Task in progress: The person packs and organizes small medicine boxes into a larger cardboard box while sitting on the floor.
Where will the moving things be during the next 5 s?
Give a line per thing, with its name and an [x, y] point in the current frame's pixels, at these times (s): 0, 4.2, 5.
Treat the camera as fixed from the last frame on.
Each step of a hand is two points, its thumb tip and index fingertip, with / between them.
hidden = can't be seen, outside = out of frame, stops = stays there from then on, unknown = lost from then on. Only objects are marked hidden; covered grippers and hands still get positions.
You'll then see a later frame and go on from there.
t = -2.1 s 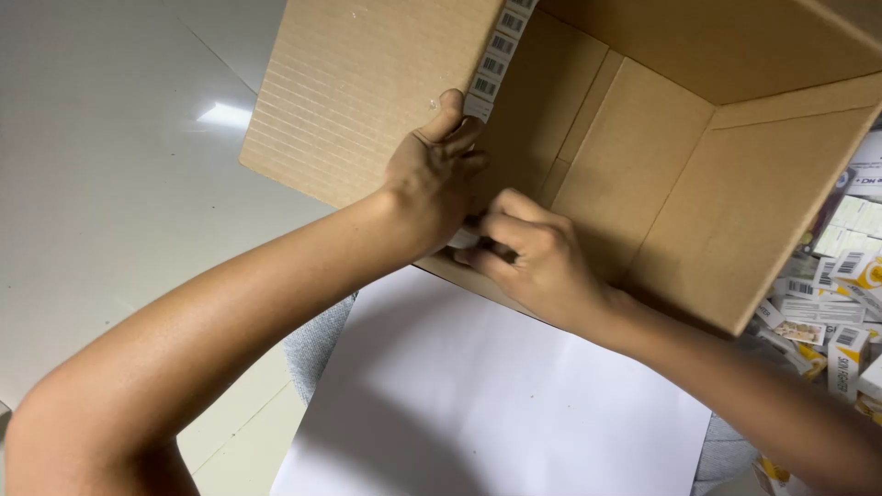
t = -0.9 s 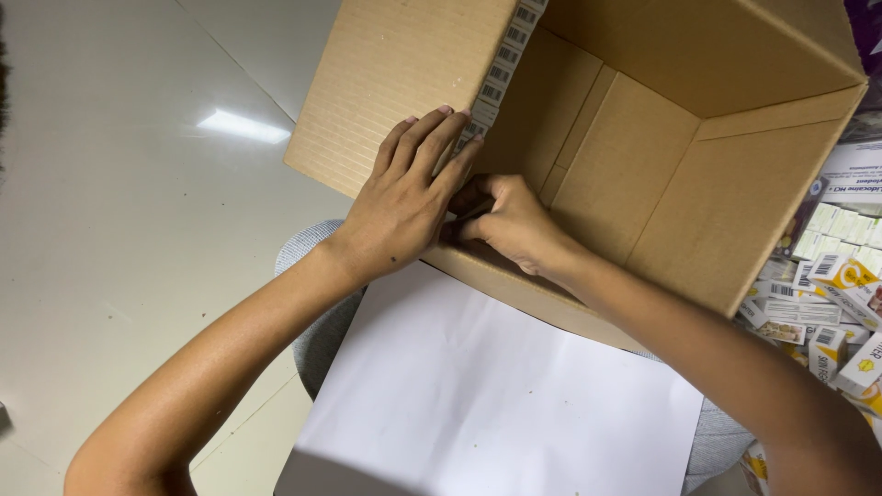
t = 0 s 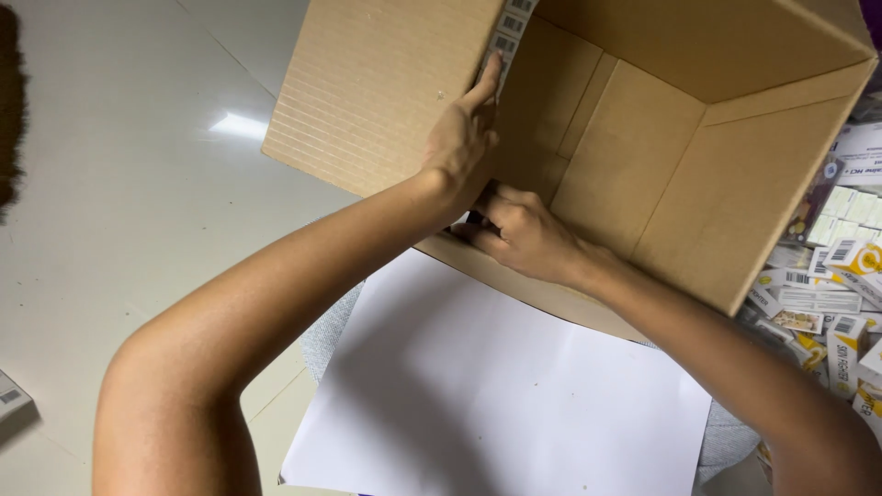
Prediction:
white and yellow Skin Fighter box: [464, 220] [529, 188] [529, 188]
left hand: [456, 166]/[479, 115] [595, 49]/[594, 41] [511, 242]/[523, 213]
right hand: [463, 230]/[460, 210] [554, 102]/[551, 88] [761, 420]/[807, 430]

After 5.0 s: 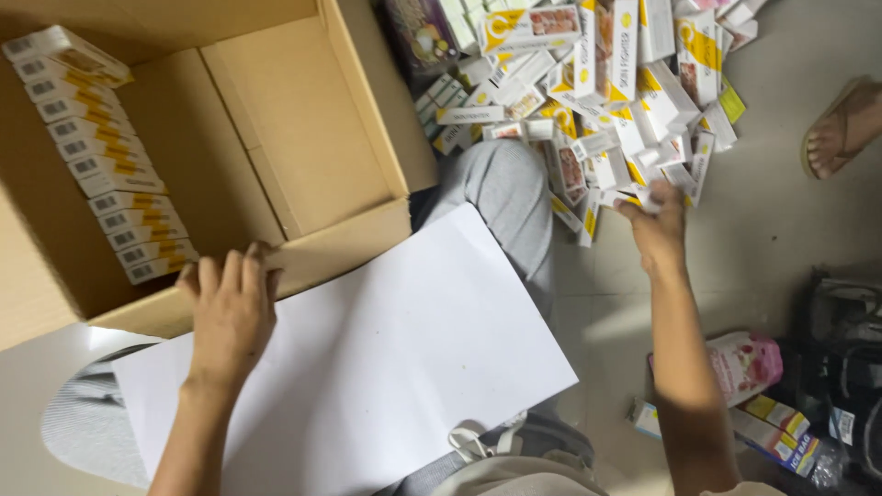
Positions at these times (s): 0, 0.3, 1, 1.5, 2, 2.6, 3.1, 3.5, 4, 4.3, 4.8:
white and yellow Skin Fighter box: [588, 219] [594, 212] [574, 253] [453, 319] [481, 312] [473, 316] [465, 322] [473, 320] [462, 331] [427, 317] [443, 327]
left hand: [277, 273]/[258, 246] [284, 264]/[265, 236] [377, 294]/[364, 254] [431, 357]/[414, 319] [423, 370]/[418, 343] [421, 359]/[414, 347] [401, 344]/[397, 335] [403, 358]/[421, 358] [385, 300]/[398, 280] [374, 291]/[392, 263] [395, 332]/[408, 316]
right hand: [618, 204]/[654, 182] [577, 234]/[588, 225] [578, 261]/[589, 231] [516, 326]/[517, 268] [532, 292]/[512, 276] [528, 285]/[506, 283] [516, 283]/[494, 286] [521, 273]/[496, 282] [516, 335]/[511, 303] [468, 370]/[451, 352] [485, 326]/[476, 300]

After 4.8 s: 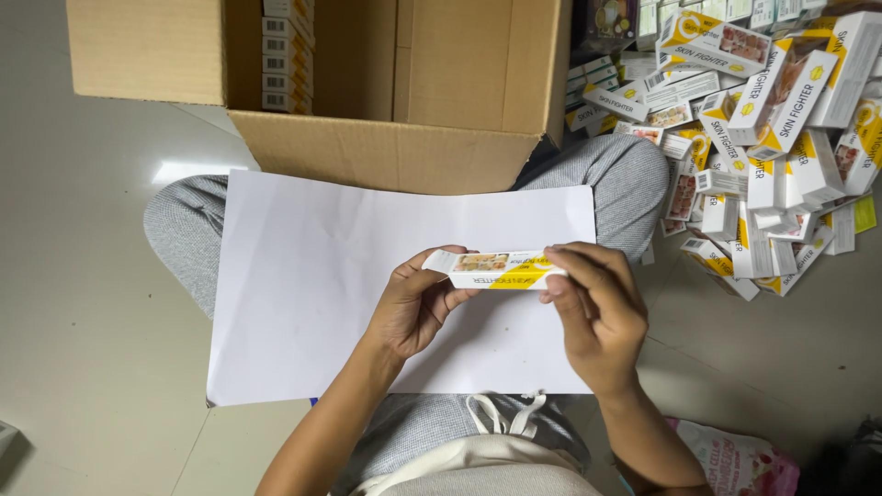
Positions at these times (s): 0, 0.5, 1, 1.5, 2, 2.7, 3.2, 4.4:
white and yellow Skin Fighter box: [502, 270] [517, 259] [519, 256] [509, 259] [525, 279] [506, 276] [508, 271] [500, 277]
left hand: [445, 263]/[462, 253] [459, 259]/[468, 261] [446, 258]/[467, 260] [452, 277]/[470, 259] [468, 294]/[473, 283] [452, 293]/[455, 283] [459, 293]/[465, 284] [450, 292]/[456, 282]
right hand: [551, 279]/[551, 252] [576, 249]/[559, 235] [572, 241]/[552, 236] [555, 248]/[535, 247] [582, 278]/[573, 256] [572, 267]/[551, 254] [567, 258]/[546, 246] [556, 264]/[532, 260]

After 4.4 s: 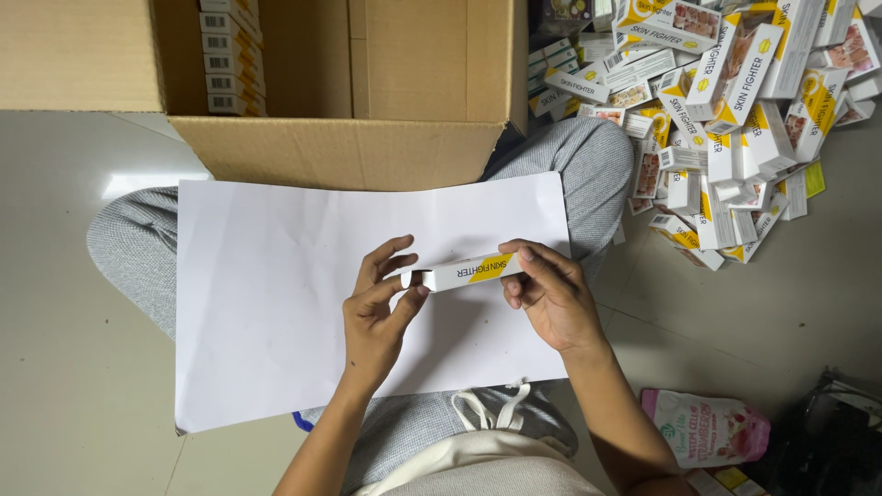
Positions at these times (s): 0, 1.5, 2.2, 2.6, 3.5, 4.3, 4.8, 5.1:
white and yellow Skin Fighter box: [474, 271] [474, 282] [472, 297] [469, 283] [507, 237] [462, 256] [465, 263] [467, 267]
left hand: [426, 290]/[431, 280] [433, 307]/[434, 296] [424, 317]/[421, 299] [426, 300]/[424, 295] [357, 267]/[361, 265] [404, 284]/[400, 271] [412, 301]/[417, 283] [418, 312]/[417, 276]
right hand: [527, 253]/[505, 251] [524, 256]/[503, 257] [536, 279]/[521, 260] [531, 260]/[515, 249] [549, 218]/[523, 226] [518, 227]/[491, 237] [517, 232]/[494, 241] [515, 234]/[491, 245]

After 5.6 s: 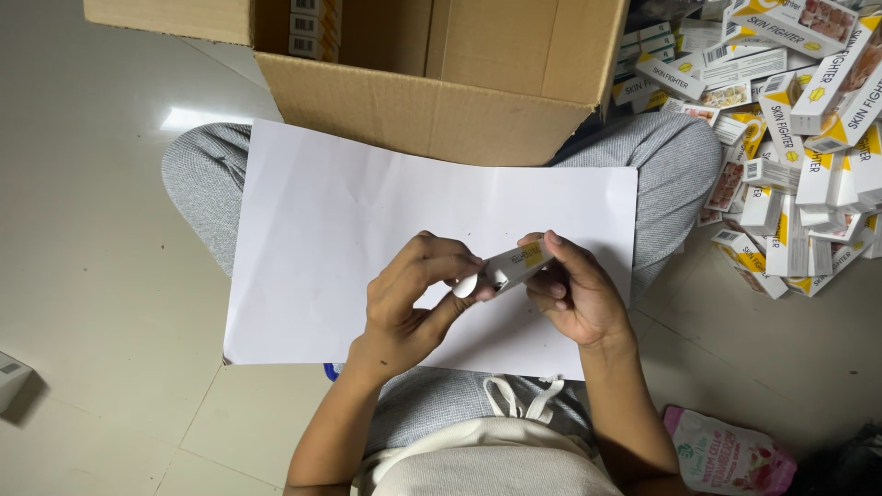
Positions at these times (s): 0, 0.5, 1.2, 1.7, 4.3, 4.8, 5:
white and yellow Skin Fighter box: [517, 265] [515, 248] [503, 231] [478, 217] hidden hidden hidden
left hand: [487, 293]/[471, 265] [471, 261]/[474, 239] [458, 246]/[453, 219] [435, 223]/[423, 180] outside unknown
right hand: [554, 238]/[525, 249] [558, 232]/[532, 240] [564, 232]/[537, 231] [506, 264]/[518, 241] unknown

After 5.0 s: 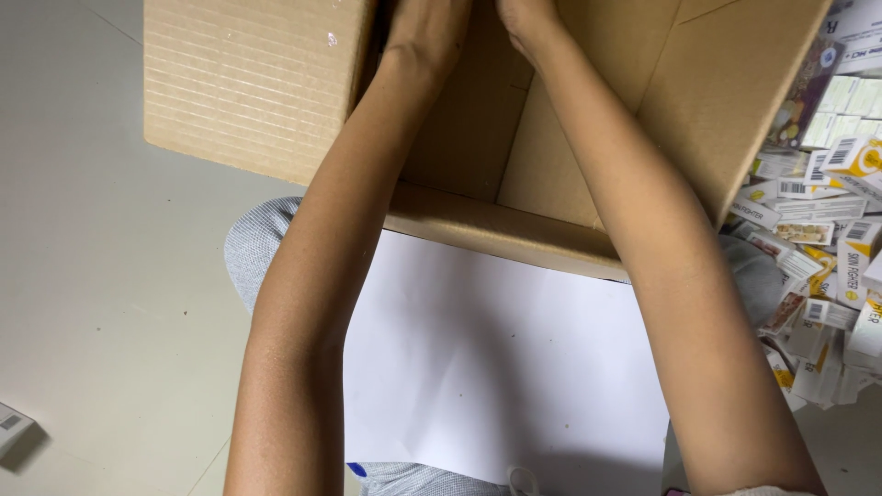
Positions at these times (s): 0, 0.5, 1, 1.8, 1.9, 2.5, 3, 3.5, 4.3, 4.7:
white and yellow Skin Fighter box: hidden hidden hidden [784, 324] [764, 343] [674, 397] [643, 396] [640, 397] [615, 398] [630, 397]

